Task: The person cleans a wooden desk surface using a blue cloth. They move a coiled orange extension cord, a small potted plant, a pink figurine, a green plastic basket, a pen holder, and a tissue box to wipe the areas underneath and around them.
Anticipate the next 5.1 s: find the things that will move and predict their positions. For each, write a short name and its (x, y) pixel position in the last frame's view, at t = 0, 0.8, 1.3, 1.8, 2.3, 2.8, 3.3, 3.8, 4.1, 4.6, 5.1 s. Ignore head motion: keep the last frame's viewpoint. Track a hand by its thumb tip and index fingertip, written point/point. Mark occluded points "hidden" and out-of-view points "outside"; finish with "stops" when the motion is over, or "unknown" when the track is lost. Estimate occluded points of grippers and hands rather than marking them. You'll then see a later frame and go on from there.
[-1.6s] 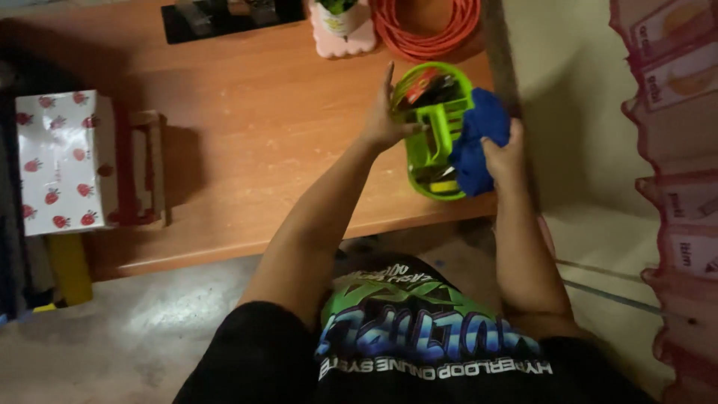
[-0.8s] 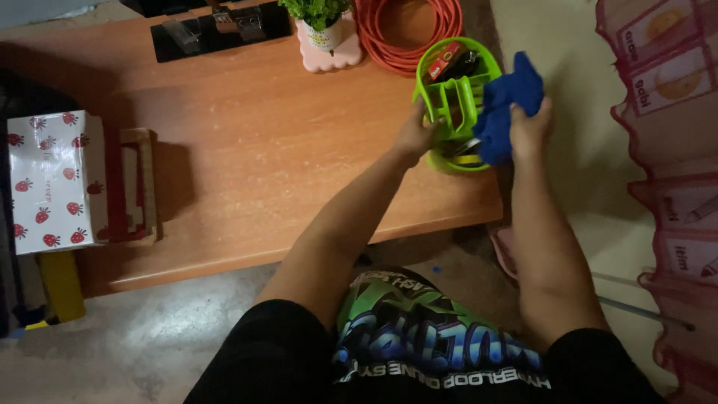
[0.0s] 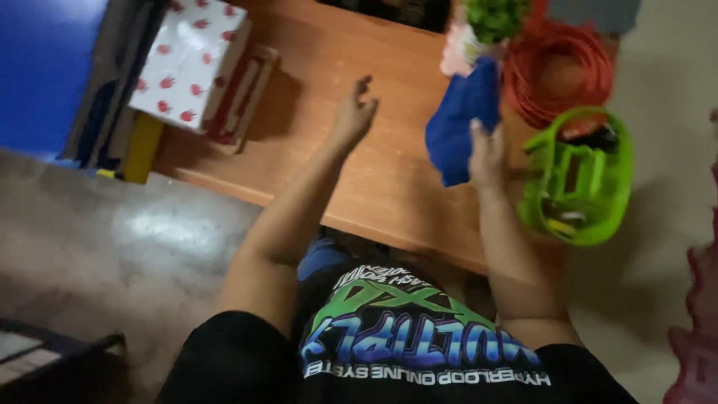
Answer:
blue cloth: (461, 121) (305, 31) outside outside outside outside outside (390, 97) (412, 138) (400, 133) (410, 156)
dark pen holder with pens: hidden outside outside outside outside outside outside (360, 116) (381, 152) (371, 148) (379, 147)
left hand: (372, 103)/(368, 79) outside outside outside outside outside outside (354, 140)/(366, 83) (365, 171)/(392, 113) (374, 173)/(363, 131) (363, 163)/(370, 121)
right hand: (478, 126)/(476, 111) (315, 26)/(322, 11) (267, 17)/outside outside outside outside outside (388, 77)/(398, 78) (411, 116)/(418, 122) (406, 119)/(403, 134) (411, 153)/(423, 142)

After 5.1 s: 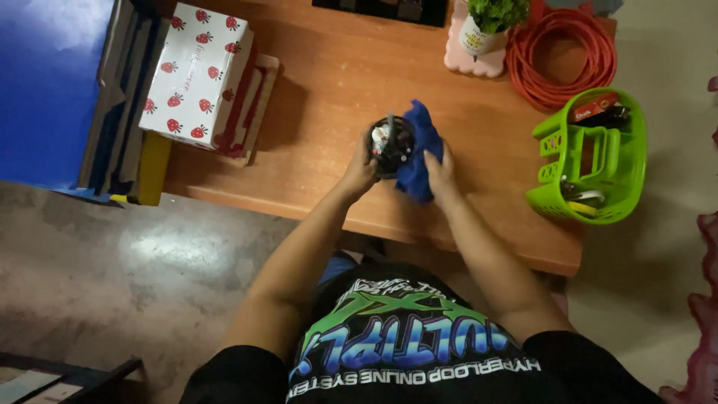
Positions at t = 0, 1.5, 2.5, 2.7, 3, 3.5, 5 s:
blue cloth: (421, 151) (404, 135) (369, 162) (370, 170) (352, 190) (355, 156) (370, 143)
dark pen holder with pens: (390, 146) (381, 159) (351, 146) (353, 150) (340, 151) (326, 150) (341, 145)
left hand: (376, 163)/(381, 120) (372, 158)/(383, 132) (334, 148)/(343, 127) (341, 148)/(342, 124) (316, 138)/(325, 125) (327, 180)/(313, 126) (346, 180)/(336, 128)
right hand: (421, 149)/(432, 136) (411, 130)/(419, 121) (377, 134)/(393, 141) (366, 144)/(388, 148) (356, 176)/(380, 178) (356, 146)/(373, 138) (372, 138)/(380, 131)

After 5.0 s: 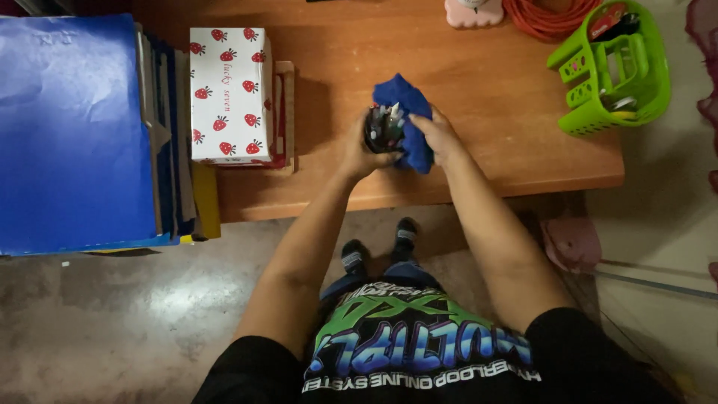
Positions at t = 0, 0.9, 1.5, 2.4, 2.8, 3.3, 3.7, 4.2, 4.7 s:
blue cloth: (408, 120) (430, 120) (399, 164) (420, 146) (451, 139) (472, 129) (534, 106) (544, 124) (484, 116)
dark pen holder with pens: (385, 129) (383, 143) (375, 153) (396, 110) (440, 101) (482, 52) (501, 49) (521, 32) (538, 30)
left hand: (404, 159)/(381, 113) (387, 174)/(378, 114) (369, 173)/(357, 138) (390, 143)/(376, 108) (424, 126)/(422, 87) (469, 80)/(452, 50) (501, 52)/(480, 28) (514, 41)/(489, 17) (465, 73)/(459, 27)
right hand: (411, 114)/(414, 106) (440, 109)/(447, 102) (411, 143)/(399, 132) (492, 148)/(477, 141) (503, 156)/(489, 151) (506, 99)/(499, 103) (526, 107)/(533, 112) (514, 151)/(524, 120) (469, 146)/(460, 118)

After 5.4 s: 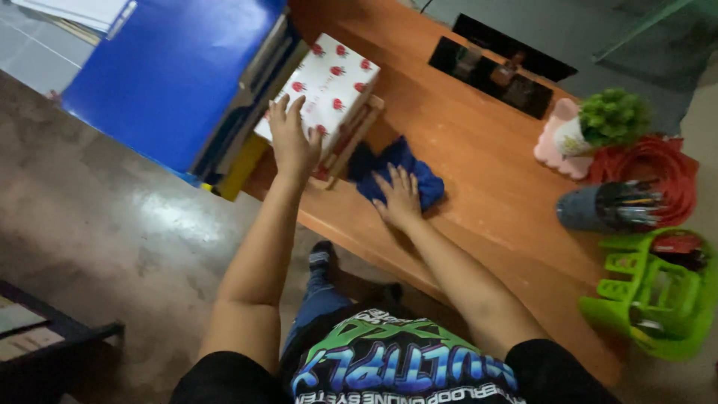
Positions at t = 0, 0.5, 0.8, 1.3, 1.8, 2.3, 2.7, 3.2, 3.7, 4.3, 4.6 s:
blue cloth: (396, 177) (416, 141) (349, 120) (411, 163) (459, 240) (438, 216) (444, 186) (485, 171) (440, 243) (424, 239) (425, 209)
white strawberry-print box: (322, 97) (327, 103) (322, 103) (394, 134) (432, 208) (435, 207) (430, 213) (435, 205) (439, 199) (431, 201) (428, 199)
left hand: (315, 132)/(304, 99) (313, 124)/(298, 113) (315, 125)/(306, 116) (376, 158)/(369, 110) (420, 220)/(419, 195) (393, 205)/(392, 196) (392, 209)/(396, 201) (392, 206)/(396, 196) (397, 200)/(401, 184) (394, 209)/(396, 190) (392, 208)/(395, 187)
right hand: (376, 202)/(375, 174) (425, 125)/(432, 126) (336, 103)/(358, 111) (410, 126)/(416, 132) (458, 231)/(474, 229) (427, 225)/(442, 215) (405, 194)/(418, 166) (492, 162)/(485, 171) (445, 242)/(440, 235) (414, 248)/(431, 227) (390, 208)/(407, 184)

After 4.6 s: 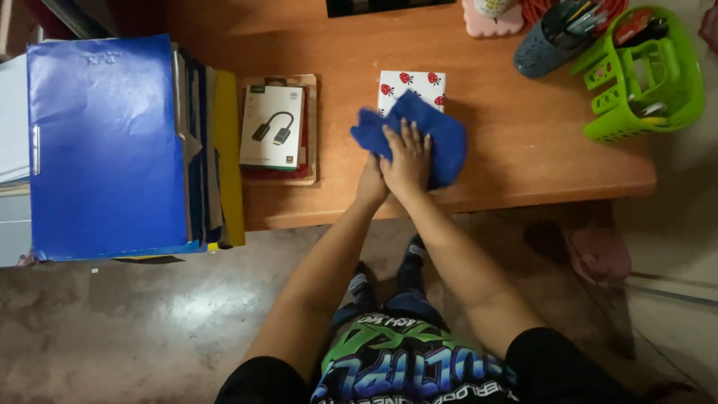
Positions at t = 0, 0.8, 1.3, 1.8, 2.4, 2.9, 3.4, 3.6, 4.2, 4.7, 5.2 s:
blue cloth: (413, 138) (386, 137) (373, 155) (384, 107) (391, 188) (386, 152) (393, 181) (439, 170) (431, 186) (485, 184) (458, 140)
white strawberry-print box: (409, 129) (410, 134) (423, 128) (424, 129) (425, 132) (424, 129) (432, 129) (432, 129) (432, 123) (430, 125) (425, 124)
left hand: (385, 157)/(375, 138) (363, 147)/(336, 124) (392, 142)/(365, 125) (408, 88)/(385, 72) (411, 173)/(387, 161) (396, 134)/(385, 121) (404, 164)/(403, 165) (422, 159)/(425, 156) (430, 157)/(424, 127) (427, 157)/(421, 125) (423, 158)/(419, 125)
right hand: (382, 158)/(384, 126) (376, 121)/(394, 111) (425, 137)/(445, 109) (422, 140)/(441, 110) (424, 139)/(444, 112) (426, 137)/(444, 108) (384, 203)/(397, 150) (437, 178)/(477, 141) (411, 197)/(428, 179) (478, 174)/(501, 156) (442, 132)/(450, 105)

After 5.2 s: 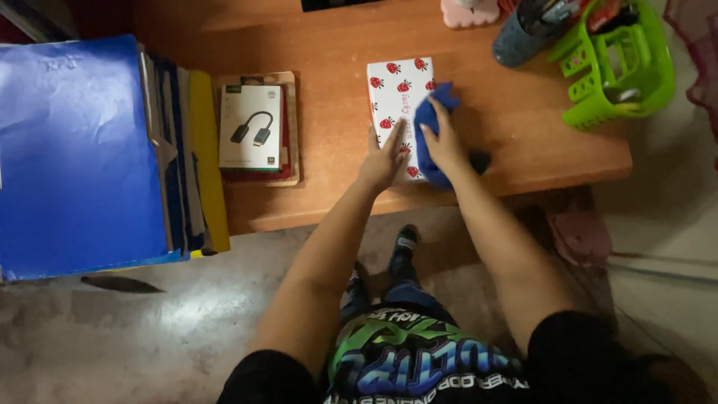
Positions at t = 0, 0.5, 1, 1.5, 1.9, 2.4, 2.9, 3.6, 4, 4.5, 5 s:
blue cloth: (438, 135) (429, 86) (487, 149) (583, 163) (619, 163) (489, 101) (377, 149) (290, 107) (291, 111) (286, 136) (303, 144)
white strawberry-print box: (404, 120) (406, 118) (454, 114) (534, 122) (547, 116) stops
white cable adapter package: (250, 127) (250, 127) (250, 127) (250, 127) (250, 127) (250, 127) (257, 126) (279, 133) (279, 136) (284, 131) (288, 131)
left hand: (405, 154)/(399, 120) (405, 153)/(401, 119) (461, 152)/(419, 110) (526, 162)/(488, 118) (548, 156)/(500, 114) (366, 123)/(341, 100) (280, 159)/(224, 141) (309, 174)/(240, 133) (309, 179)/(242, 140) (308, 183)/(246, 143) (308, 185)/(244, 140)
right hand: (421, 127)/(429, 100) (421, 59)/(428, 49) (469, 141)/(484, 131) (565, 164)/(577, 131) (605, 160)/(648, 109) (489, 83)/(500, 51) (350, 167)/(353, 126) (283, 127)/(273, 109) (269, 136)/(259, 106) (275, 162)/(252, 131) (291, 170)/(279, 140)

